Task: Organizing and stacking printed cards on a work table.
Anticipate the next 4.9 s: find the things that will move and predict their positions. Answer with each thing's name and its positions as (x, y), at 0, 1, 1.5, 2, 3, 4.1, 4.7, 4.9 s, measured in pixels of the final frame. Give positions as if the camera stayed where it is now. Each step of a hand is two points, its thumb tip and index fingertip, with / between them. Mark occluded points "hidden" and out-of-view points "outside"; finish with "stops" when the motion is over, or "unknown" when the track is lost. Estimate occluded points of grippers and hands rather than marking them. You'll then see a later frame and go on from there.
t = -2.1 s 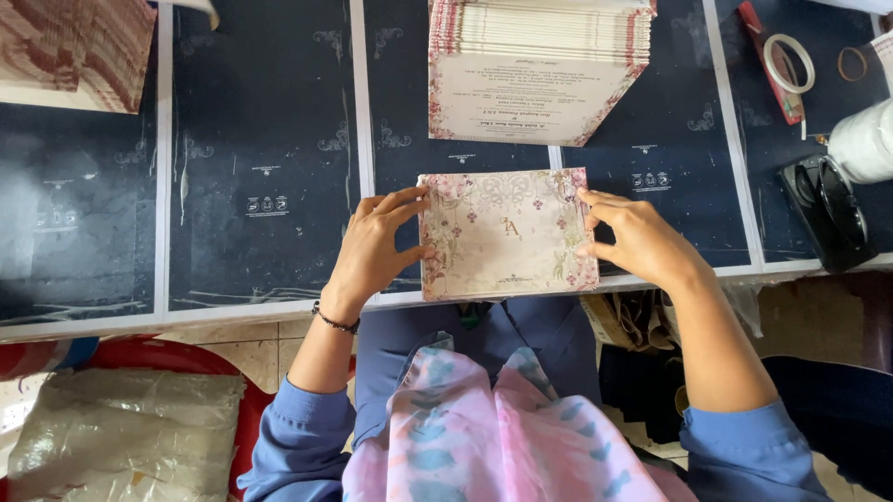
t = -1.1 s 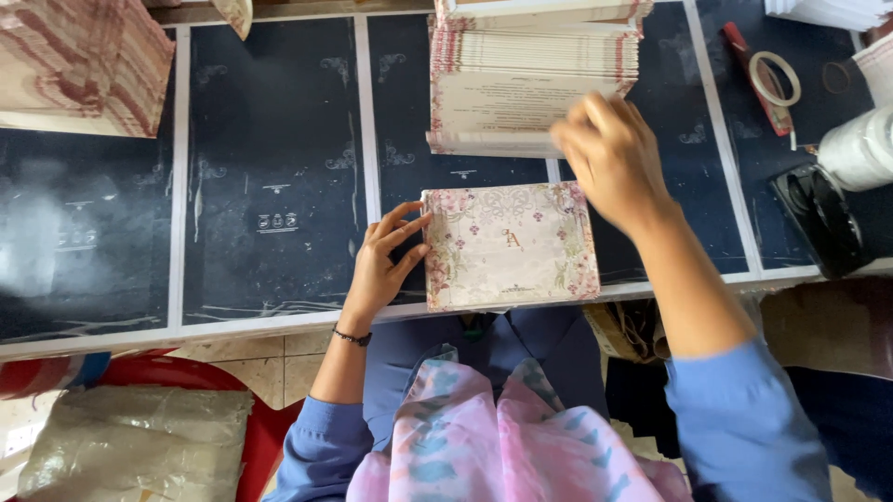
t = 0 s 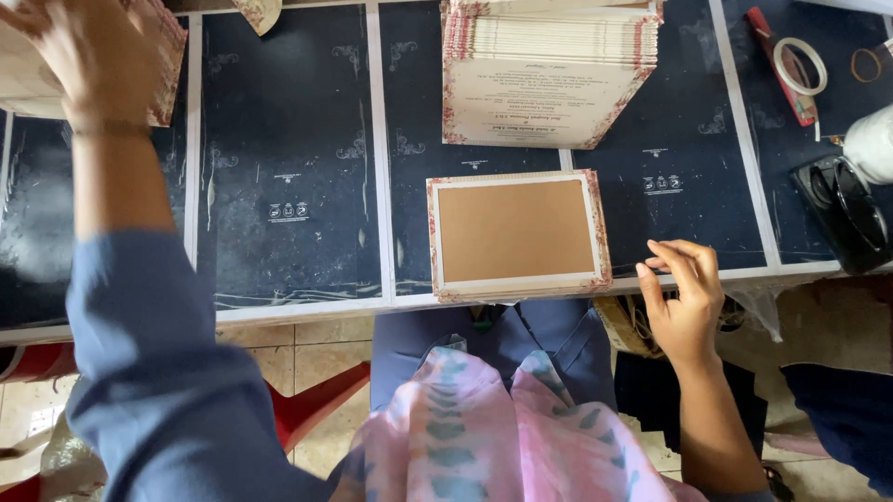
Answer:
floral monogram sheet: hidden (317, 181) (251, 143) (318, 216) (525, 224) (516, 229) stops
floral monogram sheet: hidden (383, 191) (330, 202) stops
right hand: (645, 264)/(649, 245) (481, 257)/(475, 238) (387, 239)/(370, 229) (478, 197)/(466, 188) (611, 262)/(620, 256) (595, 259)/(607, 247) (591, 262)/(600, 253) (589, 263)/(595, 252)

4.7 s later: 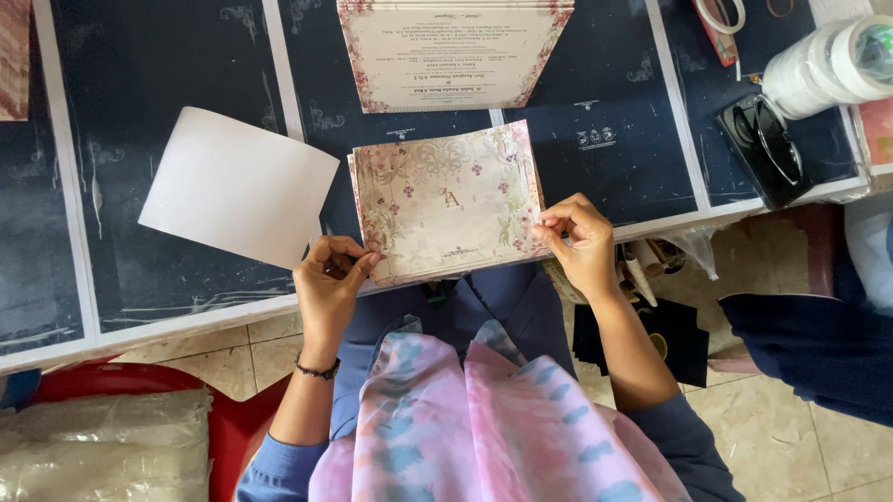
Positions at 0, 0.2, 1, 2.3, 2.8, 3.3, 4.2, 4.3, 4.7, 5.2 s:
floral monogram sheet: (240, 185) (240, 185) (240, 185) (243, 188) (170, 184) (375, 197) (460, 189) (462, 191) stops
brown-backed floral card board: (449, 60) (449, 60) (449, 60) (439, 79) (452, 206) (459, 212) hidden hidden hidden hidden
left hand: (379, 252)/(362, 254) (377, 252)/(357, 249) (364, 222)/(359, 192) (221, 259)/(220, 228) (104, 146)/(88, 150) (325, 153)/(319, 159) (378, 244)/(364, 241) (385, 248)/(371, 252) (387, 253)/(372, 254) (388, 256)/(372, 254)
right hand: (531, 227)/(539, 217) (529, 229)/(533, 217) (536, 226)/(539, 212) (479, 63)/(482, 62) (472, 274)/(480, 242) (506, 208)/(532, 195) (561, 231)/(568, 223) (562, 231)/(567, 224) (559, 229)/(564, 224) (551, 228)/(558, 223)

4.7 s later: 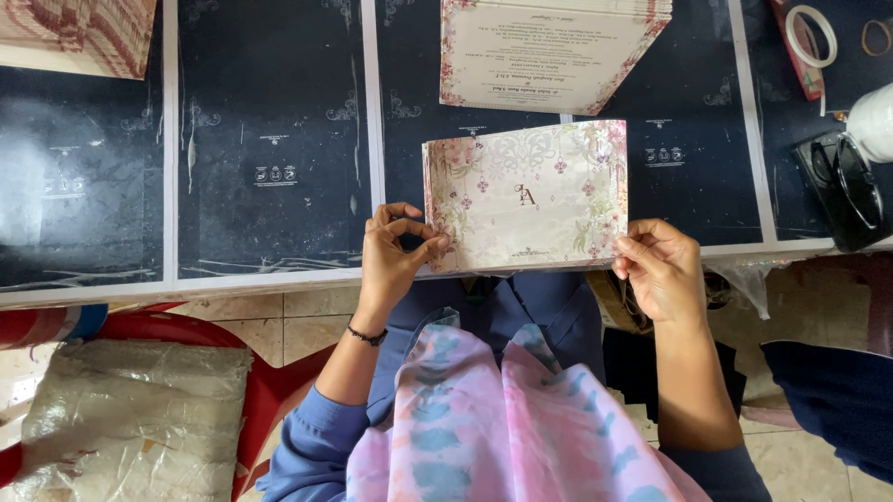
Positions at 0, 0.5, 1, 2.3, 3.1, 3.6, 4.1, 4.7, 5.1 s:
brown-backed floral card board: (543, 63) (543, 63) (543, 63) (543, 63) (543, 63) (543, 63) (532, 55) (518, 206) (518, 203)
left hand: (448, 240)/(432, 240) (448, 243)/(432, 239) (447, 245)/(430, 239) (451, 264)/(436, 214) (439, 214)/(434, 173) (432, 208)/(431, 166) (418, 203)/(420, 182) (472, 280)/(404, 193) (470, 274)/(418, 208)
right hand: (618, 239)/(624, 235) (609, 238)/(617, 233) (601, 241)/(610, 236) (601, 246)/(603, 227) (583, 197)/(585, 175) (585, 135)/(587, 117) (570, 65)/(586, 49) (553, 274)/(601, 217) (570, 275)/(595, 247)

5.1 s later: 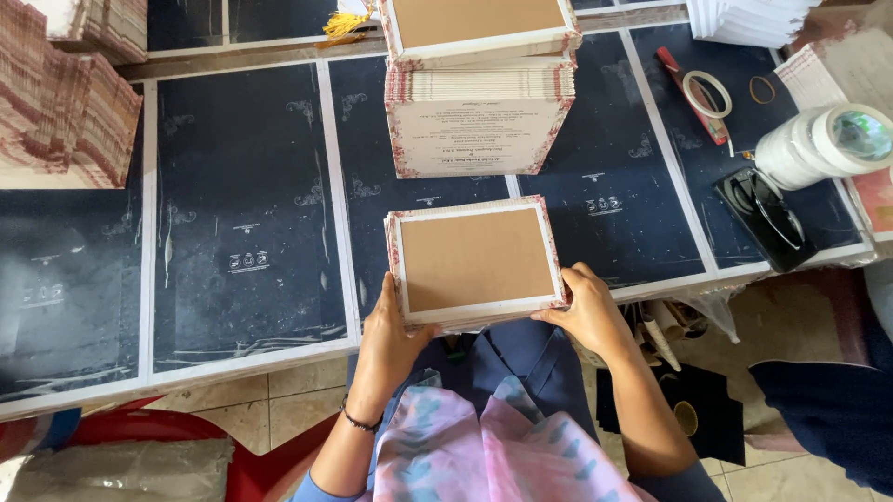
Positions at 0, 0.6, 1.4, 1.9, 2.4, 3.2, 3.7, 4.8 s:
stack of floral cards: (476, 268) (475, 264) (492, 247) (480, 246) (485, 248) (467, 268) stops
brown-backed floral card board: (474, 261) (473, 256) (487, 275) (482, 273) (484, 270) (472, 261) stops
floral monogram sheet: hidden hidden hidden hidden hidden (121, 262) (118, 260) (229, 219)
floral monogram sheet: hidden hidden hidden hidden hidden hidden (58, 227) (294, 262)
left hand: (440, 330)/(386, 274) (411, 265)/(389, 259) (404, 278)/(390, 216) (418, 274)/(373, 207) (412, 284)/(397, 241) (409, 294)/(391, 310) (218, 254)/(189, 253) (191, 250)/(199, 245)
right hand: (537, 321)/(555, 291) (536, 250)/(546, 253) (571, 279)/(576, 238) (530, 282)/(575, 202) (540, 283)/(542, 254) (545, 234)/(547, 277) (586, 266)/(581, 241) (357, 288)/(342, 291)

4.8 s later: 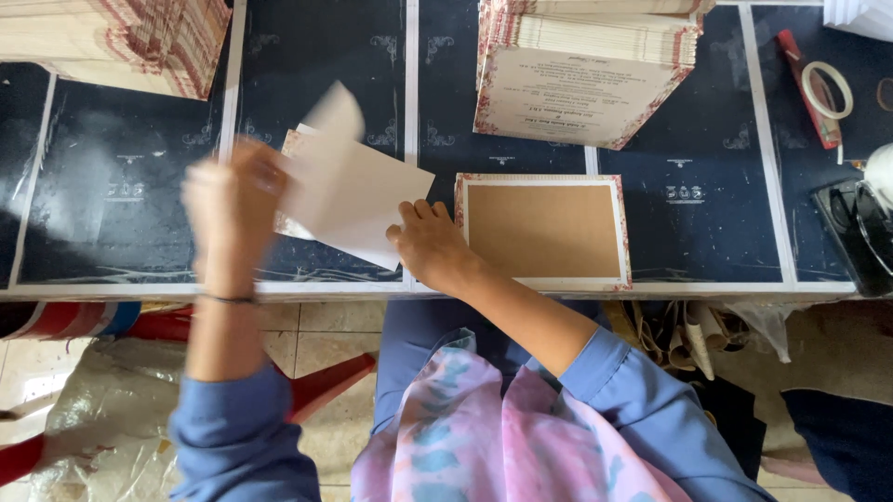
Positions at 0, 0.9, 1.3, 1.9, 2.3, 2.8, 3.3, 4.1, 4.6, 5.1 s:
floral monogram sheet: (318, 146) (514, 226) (542, 212) (554, 220) (553, 222) (549, 223) (548, 225) stops
floral monogram sheet: (363, 202) (354, 185) stops
left hand: (273, 173)/(281, 169) (425, 212)/(444, 233) (440, 186)/(451, 147) (466, 258)/(458, 256) (467, 259)/(459, 258) (466, 261)/(457, 260) (465, 263)/(455, 263) (468, 252)/(467, 224) (461, 245)/(463, 203) (461, 244)/(464, 205)
right hand: (417, 239)/(403, 240) (556, 228)/(563, 225) (636, 255)/(641, 242) (639, 257)/(646, 253) (633, 260)/(640, 255) (623, 260)/(632, 255) (623, 262)/(629, 259) (622, 267)/(625, 240) (625, 256)/(623, 241) (621, 255)/(615, 230)

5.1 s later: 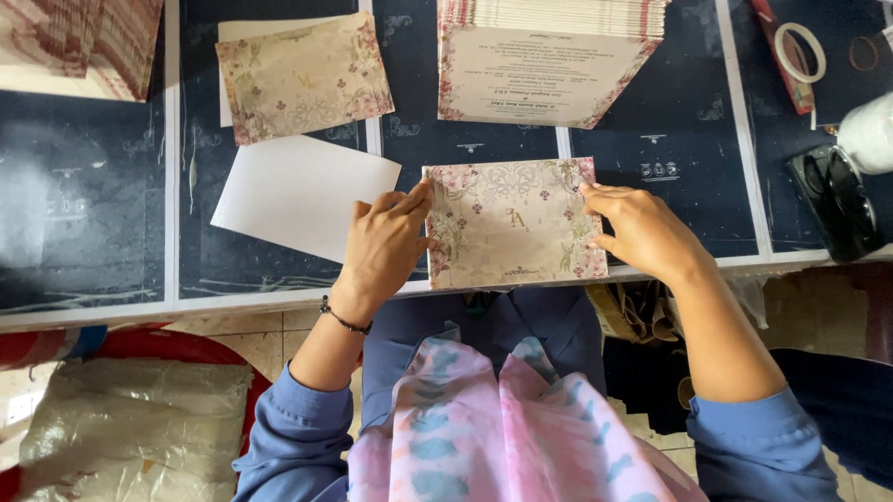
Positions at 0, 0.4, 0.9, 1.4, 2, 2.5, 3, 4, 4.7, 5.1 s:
floral monogram sheet: (303, 195) (303, 195) (303, 195) (305, 196) (260, 203) (399, 176) (476, 155) (561, 200) (521, 212) (519, 213)
brown-backed floral card board: (537, 77) (537, 77) (525, 80) (512, 149) (508, 224) (515, 232) (515, 232) (515, 232) hidden hidden
left hand: (429, 244)/(429, 203) (426, 244)/(427, 203) (288, 265)/(291, 231) (316, 244)/(316, 245) (191, 153)/(201, 151) (295, 145)/(296, 157) (367, 210)/(367, 218) (420, 263)/(417, 230) (430, 258)/(428, 259) (430, 263)/(426, 261)
right hand: (595, 242)/(588, 217) (580, 184)/(586, 173) (572, 68)/(593, 42) (579, 150)/(575, 144) (527, 292)/(536, 261) (521, 271)/(536, 249) (540, 267)/(535, 262) (665, 258)/(673, 252) (618, 253)/(620, 248) (612, 252)/(618, 246)

